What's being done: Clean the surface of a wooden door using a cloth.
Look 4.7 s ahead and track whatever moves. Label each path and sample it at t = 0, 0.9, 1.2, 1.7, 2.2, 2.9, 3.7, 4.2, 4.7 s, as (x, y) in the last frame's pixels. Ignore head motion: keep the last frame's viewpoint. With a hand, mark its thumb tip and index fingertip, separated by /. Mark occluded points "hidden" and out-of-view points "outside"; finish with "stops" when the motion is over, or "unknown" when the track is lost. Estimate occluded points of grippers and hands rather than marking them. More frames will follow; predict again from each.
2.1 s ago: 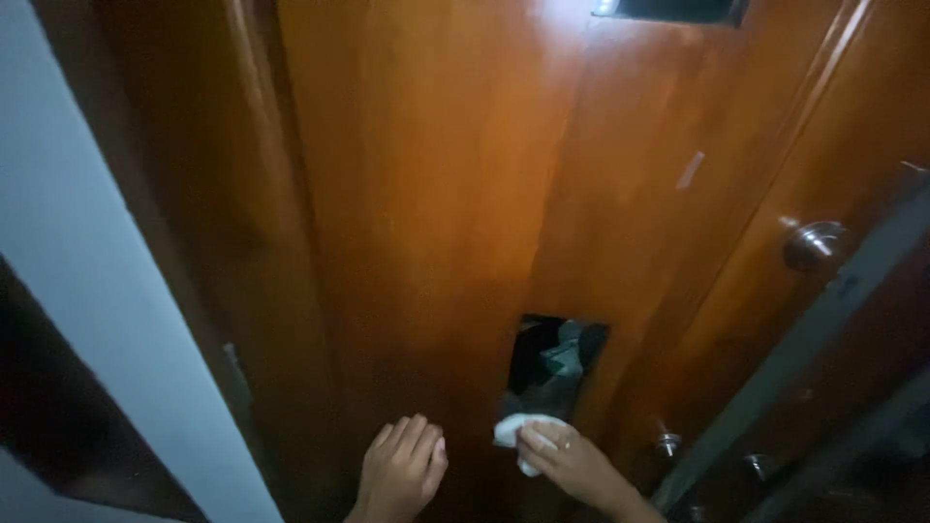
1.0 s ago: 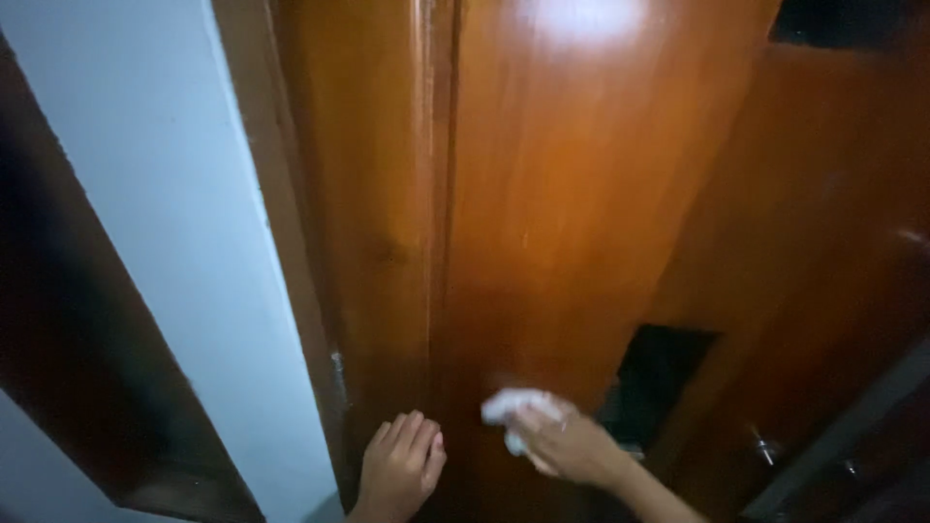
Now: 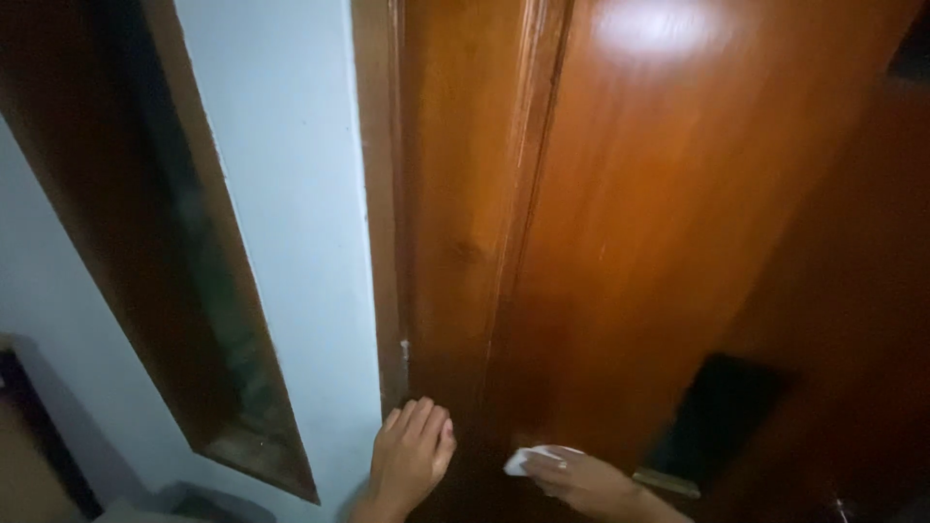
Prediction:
white cleaning cloth: (539, 462) (514, 404) (540, 436) (579, 277) (579, 252) (582, 53) (744, 61) (542, 99) (759, 30)
left hand: (446, 426)/(439, 425) (474, 423)/(467, 422) (478, 409)/(471, 406) (541, 317)/(532, 317) (548, 165)/(541, 166) (522, 154)/(515, 155) (546, 183)/(539, 185) (544, 176)/(537, 179) (521, 180)/(514, 182)
right hand: (545, 491)/(528, 471) (519, 448)/(506, 432) (555, 464)/(536, 445) (583, 310)/(563, 289) (590, 275)/(570, 256) (572, 85)/(574, 44) (733, 58)/(764, 25) (538, 131)/(526, 98) (741, 49)/(756, 2)

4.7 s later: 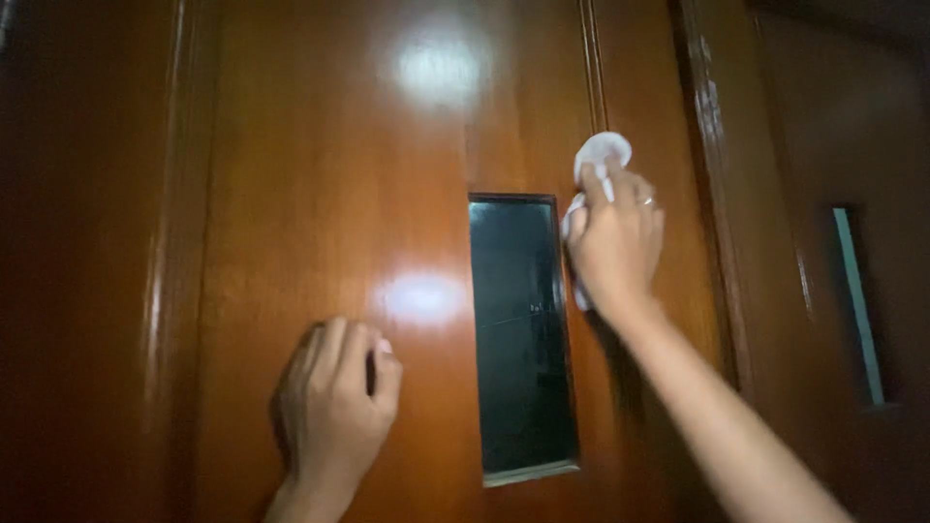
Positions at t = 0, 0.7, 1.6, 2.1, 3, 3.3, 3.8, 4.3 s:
white cleaning cloth: (596, 189) (489, 340) (535, 200) (499, 287) (522, 219) (528, 231) (611, 283) (454, 293)
left hand: (383, 346)/(372, 350) (410, 329)/(401, 329) (445, 368)/(435, 375) (445, 360)/(435, 367) (410, 406)/(399, 408) (370, 405)/(363, 394) (320, 385)/(309, 383) (332, 403)/(326, 395)
right hand: (586, 207)/(586, 167) (495, 410)/(467, 343) (540, 254)/(521, 199) (505, 338)/(485, 290) (521, 260)/(494, 225) (505, 254)/(493, 222) (594, 302)/(583, 265) (446, 305)/(417, 258)

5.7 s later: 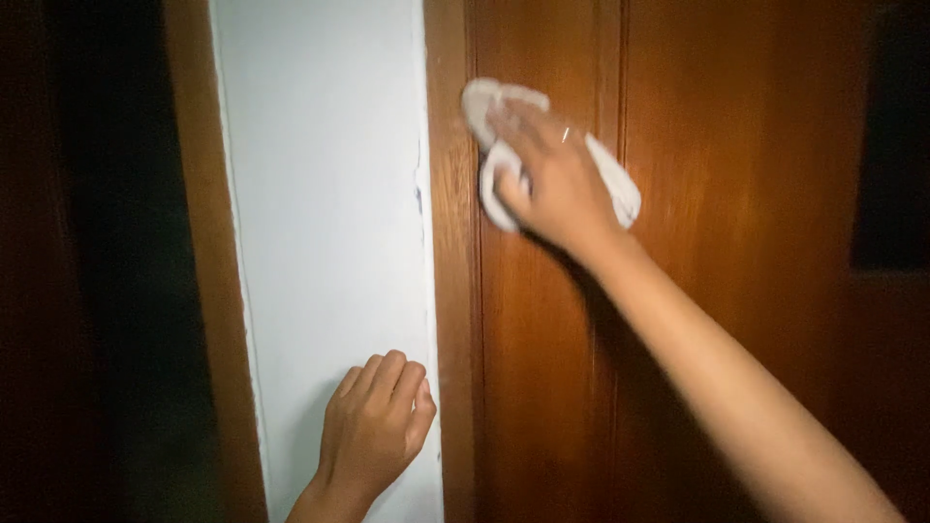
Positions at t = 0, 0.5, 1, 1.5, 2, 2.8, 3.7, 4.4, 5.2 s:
white cleaning cloth: (526, 157) outside (635, 236) outside (640, 324) (587, 299) (532, 102) (583, 275) (534, 40)
left hand: (417, 383)/(412, 387) (446, 437)/(439, 441) (499, 438)/(492, 439) (508, 450)/(502, 445) (507, 438)/(501, 440) (516, 301)/(507, 301) (495, 218)/(485, 222) (489, 256)/(479, 254) (487, 246)/(482, 252)
right hand: (504, 169)/(494, 113) outside/(510, 495) (621, 250)/(616, 193) outside (615, 349)/(621, 288) (582, 320)/(571, 263) (523, 111)/(517, 59) (605, 298)/(571, 243) (572, 47)/outside

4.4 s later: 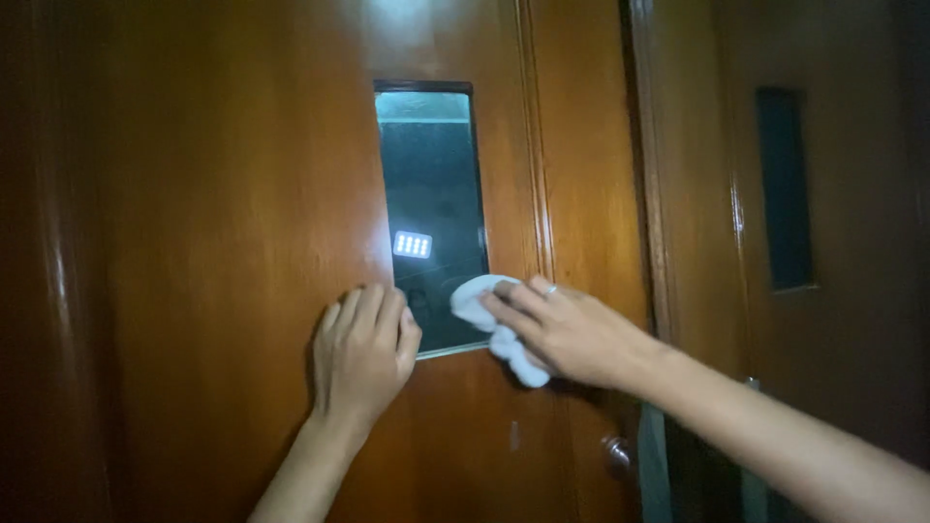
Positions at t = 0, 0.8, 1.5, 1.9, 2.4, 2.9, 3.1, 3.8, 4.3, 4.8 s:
white cleaning cloth: (501, 323) (442, 96) (423, 343) (523, 349) (477, 267) (421, 110) (448, 65) (450, 256) (508, 414) (396, 209)
left hand: (405, 311)/(395, 311) (408, 299)/(402, 306) (342, 285)/(337, 292) (410, 276)/(401, 279) (414, 239)/(410, 244) (413, 231)/(403, 237) (409, 236)/(400, 238) (376, 243)/(366, 244) (409, 282)/(400, 281) (385, 254)/(372, 253)
right hand: (524, 343)/(486, 292) (478, 106)/(437, 49) (439, 380)/(400, 355) (531, 382)/(489, 350) (479, 287)/(449, 242) (406, 139)/(403, 75) (455, 76)/(439, 29) (465, 282)/(446, 226) (518, 439)/(488, 404) (417, 221)/(377, 171)

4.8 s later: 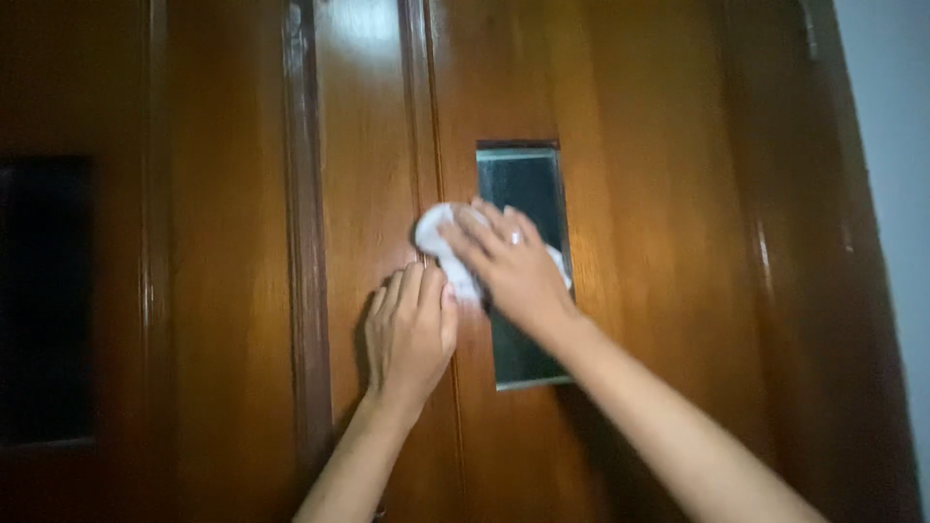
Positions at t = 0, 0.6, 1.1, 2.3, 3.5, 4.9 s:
white cleaning cloth: (459, 250) (426, 290) (524, 256) (613, 67) (477, 88) (503, 112)
left hand: (448, 290)/(437, 288) (365, 250)/(356, 251) (366, 233)/(356, 236) (401, 208)/(393, 211) (385, 278)/(380, 285) (333, 380)/(330, 380)
right hand: (476, 261)/(445, 217) (443, 319)/(424, 263) (546, 276)/(527, 246) (612, 78)/(620, 40) (462, 114)/(468, 57) (473, 150)/(472, 100)

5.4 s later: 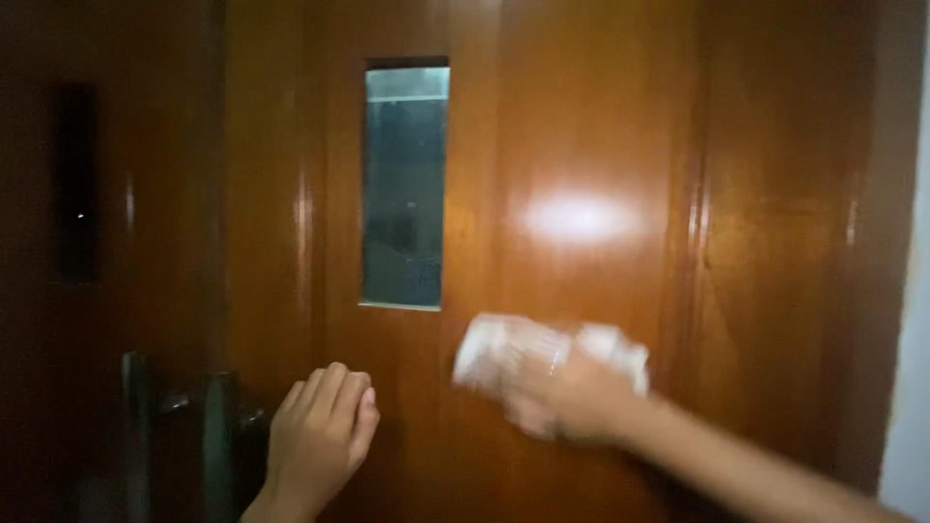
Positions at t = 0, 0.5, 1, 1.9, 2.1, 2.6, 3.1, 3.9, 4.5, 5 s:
white cleaning cloth: (535, 360) (500, 379) (539, 266) outside outside (621, 498) (608, 383) outside (685, 370) (660, 499)
left hand: (366, 392)/(362, 390) (365, 417)/(359, 414) (406, 456)/(401, 449) outside outside outside outside outside outside outside
right hand: (528, 407)/(515, 381) (472, 415)/(448, 373) (507, 291)/(497, 248) outside/(548, 515) outside outside/(597, 504) (586, 414)/(591, 370) outside (652, 390)/(653, 336) outside/(633, 491)

